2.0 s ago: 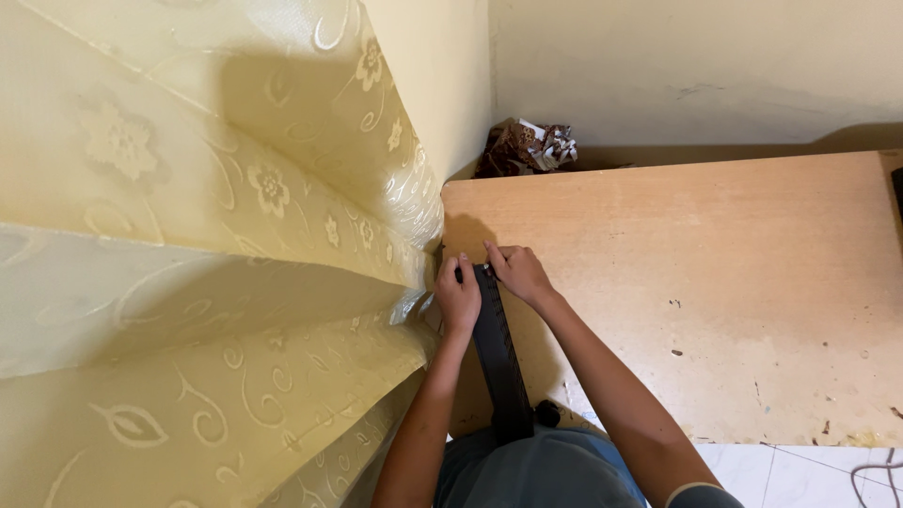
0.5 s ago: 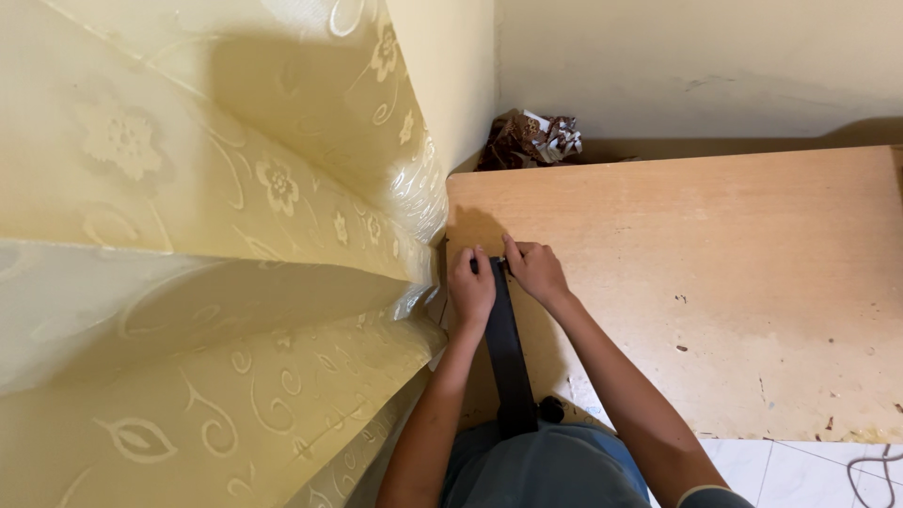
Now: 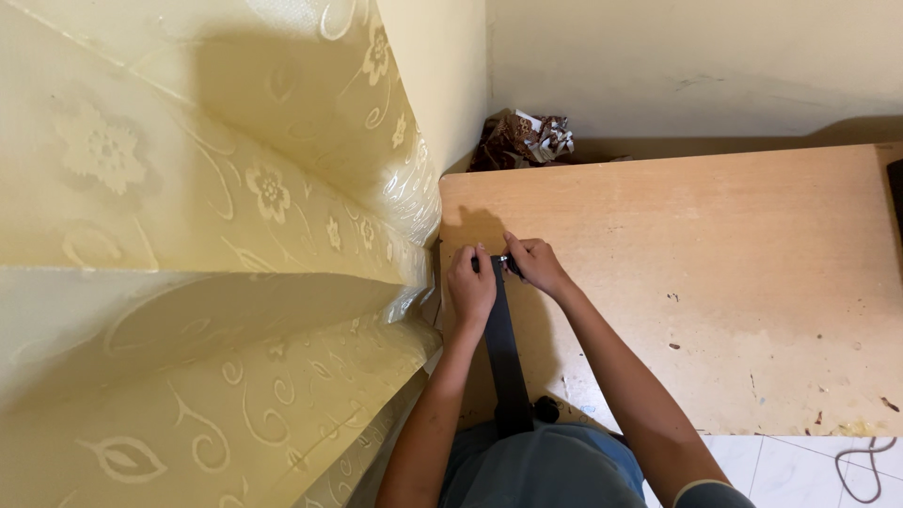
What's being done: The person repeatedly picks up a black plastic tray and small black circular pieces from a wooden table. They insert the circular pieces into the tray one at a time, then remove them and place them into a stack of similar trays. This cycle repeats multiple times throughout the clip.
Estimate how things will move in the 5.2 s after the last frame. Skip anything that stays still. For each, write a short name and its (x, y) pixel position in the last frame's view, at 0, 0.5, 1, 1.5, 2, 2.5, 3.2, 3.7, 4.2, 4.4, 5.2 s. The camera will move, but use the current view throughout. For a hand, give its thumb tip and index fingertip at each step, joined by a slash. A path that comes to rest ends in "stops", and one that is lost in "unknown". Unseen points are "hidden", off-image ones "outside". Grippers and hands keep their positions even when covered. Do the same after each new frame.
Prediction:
black perforated plastic tray: (504, 349) (502, 346) (500, 346) (501, 354) (501, 328) stops
black caster wheel: (514, 264) (511, 260) (528, 283) (572, 338) (609, 366) (676, 412) (877, 475) outside outside outside outside
left hand: (481, 246)/(479, 258) (482, 242)/(479, 258) (482, 245)/(480, 257) (508, 255)/(495, 258) (595, 349)/(598, 343) (675, 406)/(672, 396) (894, 465)/(873, 460) outside outside outside outside
right hand: (507, 234)/(506, 265) (508, 233)/(514, 262) (528, 252)/(521, 280) (584, 320)/(573, 327) (631, 357)/(607, 352) (703, 399)/(670, 390) outside/(879, 459) outside outside outside outside

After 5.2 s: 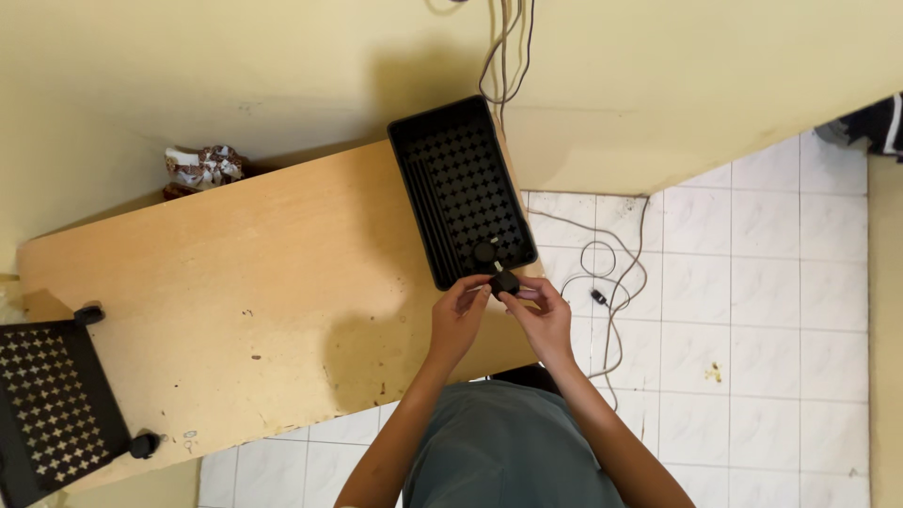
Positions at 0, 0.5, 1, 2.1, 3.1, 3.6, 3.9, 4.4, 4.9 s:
black caster wheel: (505, 282) (498, 251) (494, 241) (487, 230) (476, 222) (476, 222) (476, 222) (476, 222) hidden
left hand: (488, 291)/(488, 279) (502, 263)/(487, 241) (497, 247)/(485, 227) (499, 238)/(480, 211) (474, 303)/(471, 298) (434, 362)/(434, 357) (361, 429)/(362, 421) outside outside
right hand: (507, 298)/(514, 282) (527, 249)/(520, 236) (519, 232)/(512, 224) (504, 221)/(503, 216) (535, 298)/(534, 286) (477, 356)/(476, 349) (404, 397)/(403, 390) (277, 480)/(278, 476) (199, 467)/(204, 464)

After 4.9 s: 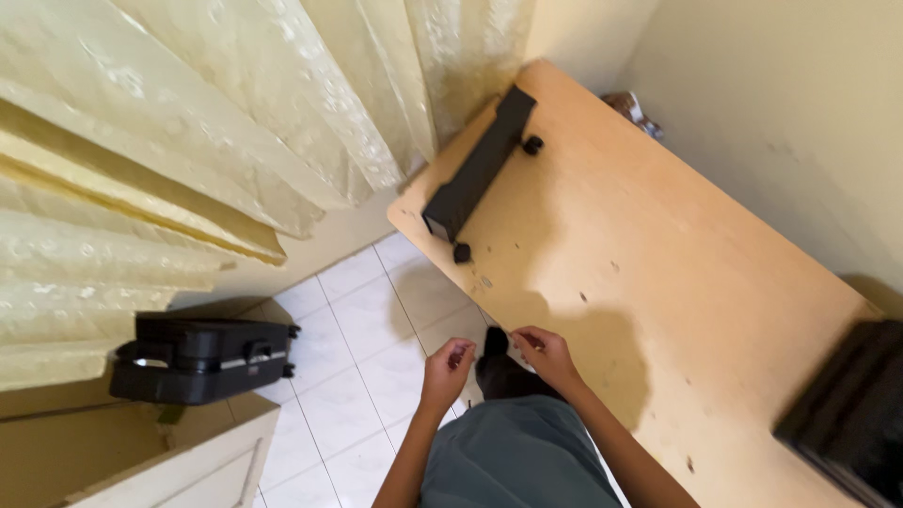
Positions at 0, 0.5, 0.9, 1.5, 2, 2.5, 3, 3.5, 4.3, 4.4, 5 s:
black perforated plastic tray: (478, 164) (478, 164) (478, 164) (485, 138) (457, 148) (453, 149) (489, 126) stops
black caster wheel: (461, 253) (461, 253) (461, 253) (466, 240) (458, 245) (460, 231) (472, 203) (471, 206) (469, 204) stops
left hand: (473, 346)/(473, 345) (460, 269)/(460, 269) (427, 222)/(417, 204) (429, 211)/(430, 205) (420, 198)/(417, 200) (426, 159)/(424, 175) (466, 123)/(458, 123) (470, 117)/(457, 144) (468, 111)/(453, 145) stops
right hand: (516, 337)/(513, 336) (484, 268)/(483, 266) (448, 249)/(470, 223) (452, 242)/(464, 227) (440, 248)/(444, 231) (444, 225)/(441, 216) (468, 182)/(457, 189) (471, 175)/(457, 192) (476, 181)/(461, 189) (476, 181)/(462, 190) (470, 172)/(460, 186)

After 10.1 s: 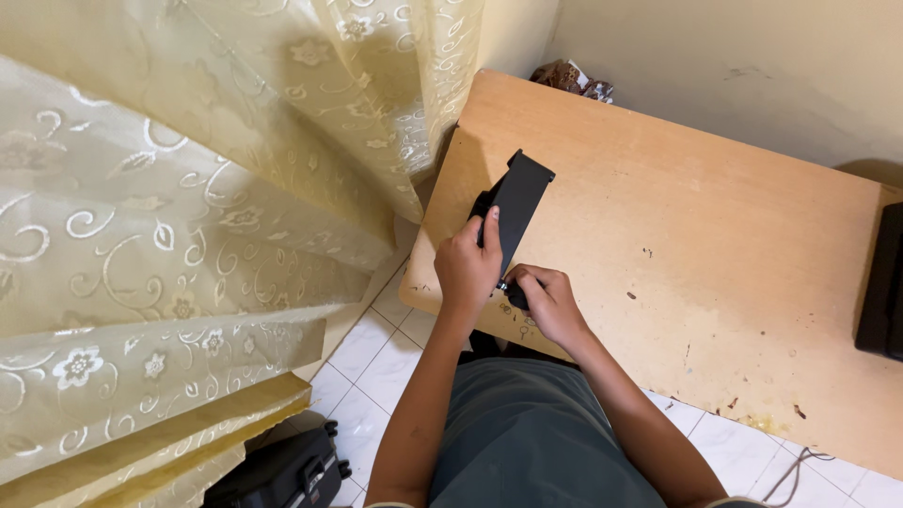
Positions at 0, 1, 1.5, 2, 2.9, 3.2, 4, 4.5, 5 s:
black perforated plastic tray: (511, 207) (499, 204) (485, 246) stops
black caster wheel: (516, 295) (561, 317) (569, 322) (597, 361) outside outside outside outside outside
left hand: (494, 211)/(488, 241) (497, 212)/(475, 210) (504, 261)/(500, 255) (597, 355)/(597, 343) outside outside outside outside outside
right hand: (523, 273)/(506, 288) (560, 310)/(547, 310) (574, 318)/(557, 301) (594, 368)/(596, 346) outside outside outside outside outside

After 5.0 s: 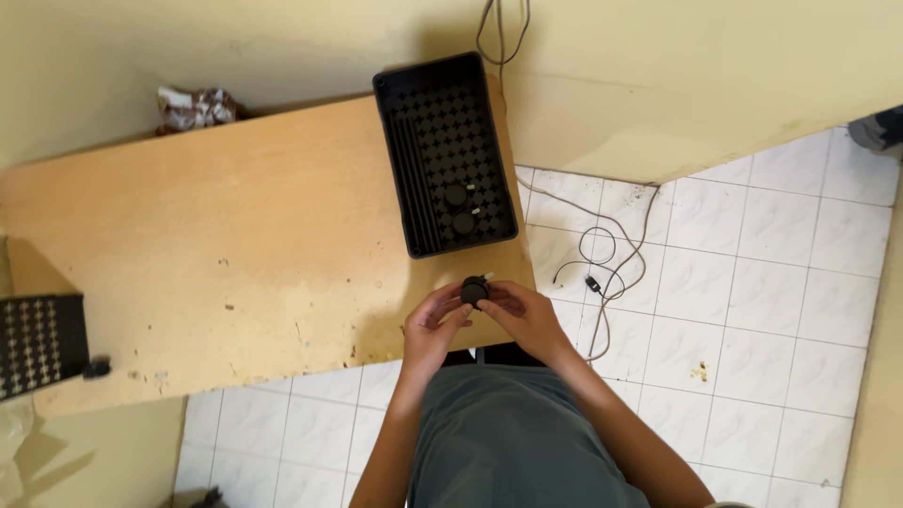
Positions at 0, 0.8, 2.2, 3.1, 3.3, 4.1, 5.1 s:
black caster wheel: (474, 291) (464, 227) (467, 170) (449, 179) (449, 179) (449, 179) hidden
left hand: (467, 312)/(461, 285) (454, 240)/(452, 226) (464, 173)/(453, 157) (416, 275)/(411, 263) (412, 316)/(412, 307) (259, 470)/(264, 462) (131, 478)/(146, 471)
right hand: (485, 307)/(484, 288) (490, 219)/(484, 207) (486, 168)/(483, 157) (511, 279)/(502, 276) (489, 319)/(483, 316) (345, 424)/(338, 422) (169, 413)/(175, 418)

